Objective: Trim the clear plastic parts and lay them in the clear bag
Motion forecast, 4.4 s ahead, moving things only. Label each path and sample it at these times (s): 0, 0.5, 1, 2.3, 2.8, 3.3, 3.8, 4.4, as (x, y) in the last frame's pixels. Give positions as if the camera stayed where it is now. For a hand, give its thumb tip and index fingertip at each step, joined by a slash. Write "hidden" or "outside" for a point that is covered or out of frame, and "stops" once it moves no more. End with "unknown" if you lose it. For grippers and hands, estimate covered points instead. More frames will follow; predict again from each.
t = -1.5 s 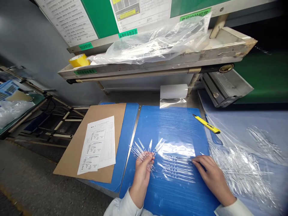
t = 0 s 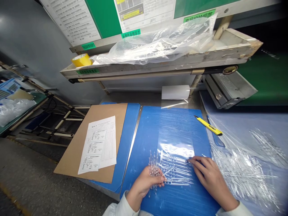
bunch of clear plastic parts: (155, 170) (160, 164) (154, 157) (157, 157) (154, 152) (150, 148) (152, 150) (157, 153)
thin clear plastic part: (177, 184) (180, 172) (177, 164) (175, 156) (175, 158) (174, 154) stops
left hand: (168, 179)/(163, 176) (173, 172)/(167, 169) (164, 160)/(161, 160) (168, 163)/(165, 163) (165, 155)/(162, 157) (157, 148)/(157, 149) (159, 151)/(158, 152) (165, 155)/(164, 154)
right hand: (194, 167)/(188, 161) (192, 173)/(188, 172) (196, 170)/(192, 167) (189, 164)/(184, 155) (190, 163)/(187, 163) (193, 159)/(190, 158) (190, 158)/(187, 157) (190, 162)/(186, 160)

